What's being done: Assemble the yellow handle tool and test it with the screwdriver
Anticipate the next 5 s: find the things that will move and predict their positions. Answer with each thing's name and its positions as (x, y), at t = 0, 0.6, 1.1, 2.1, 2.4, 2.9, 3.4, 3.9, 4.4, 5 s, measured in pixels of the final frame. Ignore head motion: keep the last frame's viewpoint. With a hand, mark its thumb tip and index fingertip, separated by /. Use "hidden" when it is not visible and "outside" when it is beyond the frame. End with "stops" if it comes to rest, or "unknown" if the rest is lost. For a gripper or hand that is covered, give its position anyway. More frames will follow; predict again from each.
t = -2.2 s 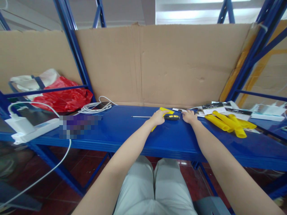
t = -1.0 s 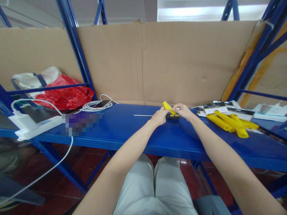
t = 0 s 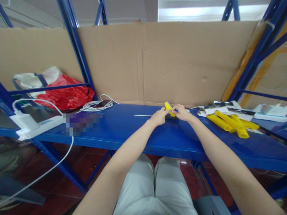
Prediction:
yellow T-shaped scraper handle: (167, 110) (165, 108) (166, 109) (163, 106) (166, 108) (167, 111) (162, 116) stops
thin metal scraper blade: (171, 107) (168, 102) (169, 104) hidden hidden hidden hidden hidden hidden hidden
left hand: (163, 116)/(171, 112) (162, 113)/(169, 107) (161, 115)/(171, 108) (160, 114)/(168, 103) (160, 115)/(170, 105) (162, 117)/(171, 109) (166, 116)/(167, 102) (168, 114)/(167, 105) stops
right hand: (173, 112)/(172, 113) (170, 107)/(171, 110) (169, 107)/(172, 111) (192, 107)/(190, 106) (191, 113)/(189, 111) (192, 115)/(189, 115) (185, 115)/(184, 116) (168, 105)/(172, 105) stops

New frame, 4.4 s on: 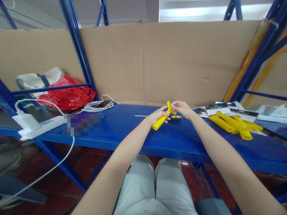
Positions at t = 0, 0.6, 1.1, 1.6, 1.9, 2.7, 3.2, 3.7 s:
yellow T-shaped scraper handle: (164, 118) (164, 118) (164, 119) (163, 119) (162, 118) (155, 116) (154, 118) (156, 119)
black and yellow screwdriver: (172, 117) (172, 117) (172, 117) (172, 117) (172, 117) (173, 109) (198, 102) (197, 100)
left hand: (169, 115)/(169, 105) (170, 116)/(169, 106) (171, 116)/(170, 107) (169, 115)/(167, 107) (168, 113)/(165, 106) (158, 110)/(154, 104) (158, 113)/(156, 109) (160, 115)/(162, 111)
right hand: (168, 106)/(172, 106) (167, 106)/(172, 107) (168, 106)/(171, 107) (166, 106)/(168, 107) (165, 107)/(167, 107) (180, 110)/(181, 107) (212, 92)/(212, 96) (211, 90)/(210, 96)

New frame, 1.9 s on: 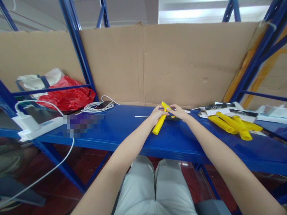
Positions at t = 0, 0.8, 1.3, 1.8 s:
yellow T-shaped scraper handle: (162, 119) (155, 117) (154, 119) (156, 119)
black and yellow screwdriver: (169, 117) (173, 110) (197, 103) (197, 101)
left hand: (168, 114)/(165, 106) (158, 111)/(154, 105) (158, 114)/(156, 109) (160, 116)/(162, 112)
right hand: (165, 108)/(167, 108) (180, 110)/(181, 108) (211, 93)/(212, 96) (210, 91)/(210, 96)

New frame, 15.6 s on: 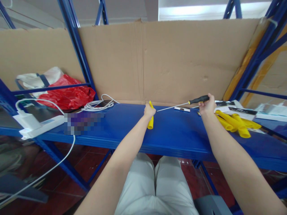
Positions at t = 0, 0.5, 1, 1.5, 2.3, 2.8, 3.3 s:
black and yellow screwdriver: (189, 103) (185, 106) (179, 114) stops
right hand: (208, 95)/(210, 98) (201, 97)/(203, 100) (192, 108)/(191, 113) (190, 110)/(193, 115) (187, 111)/(190, 111) (182, 110)/(186, 110) (183, 102)/(187, 98)

